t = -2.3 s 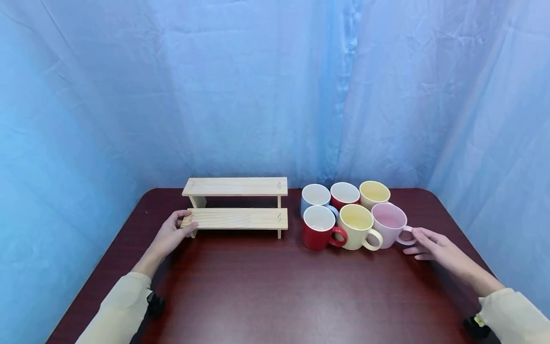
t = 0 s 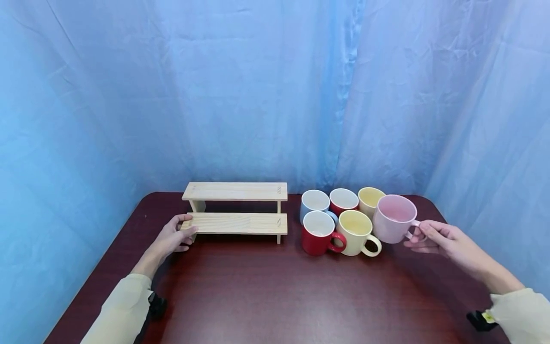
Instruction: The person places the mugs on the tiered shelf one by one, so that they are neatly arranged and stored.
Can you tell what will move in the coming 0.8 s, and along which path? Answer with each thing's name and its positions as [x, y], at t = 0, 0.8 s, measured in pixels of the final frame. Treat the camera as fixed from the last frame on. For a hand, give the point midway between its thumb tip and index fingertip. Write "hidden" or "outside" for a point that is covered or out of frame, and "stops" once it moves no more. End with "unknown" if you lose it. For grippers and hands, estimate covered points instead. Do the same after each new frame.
pink mug: [394, 218] [357, 182]
right hand: [420, 232] [387, 198]

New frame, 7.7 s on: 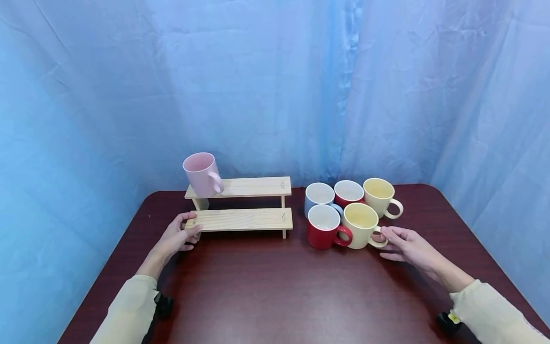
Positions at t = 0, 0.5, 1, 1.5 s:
pale yellow mug: [359, 226] [360, 225] [364, 225] [362, 196]
right hand: [381, 232] [381, 232] [385, 231] [390, 204]

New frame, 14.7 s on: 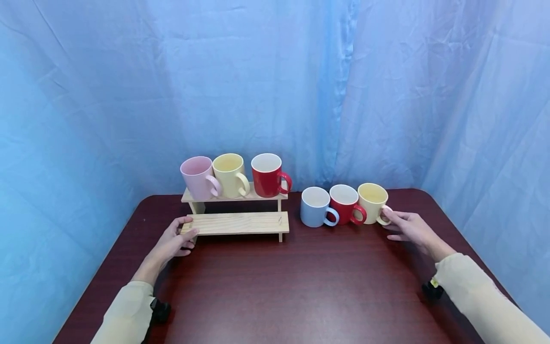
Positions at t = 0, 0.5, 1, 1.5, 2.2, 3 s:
pale yellow mug: [371, 203] [371, 203] [371, 203] [371, 203] [377, 194] [346, 167]
right hand: [386, 211] [385, 213] [383, 215] [382, 213] [389, 204] [366, 180]

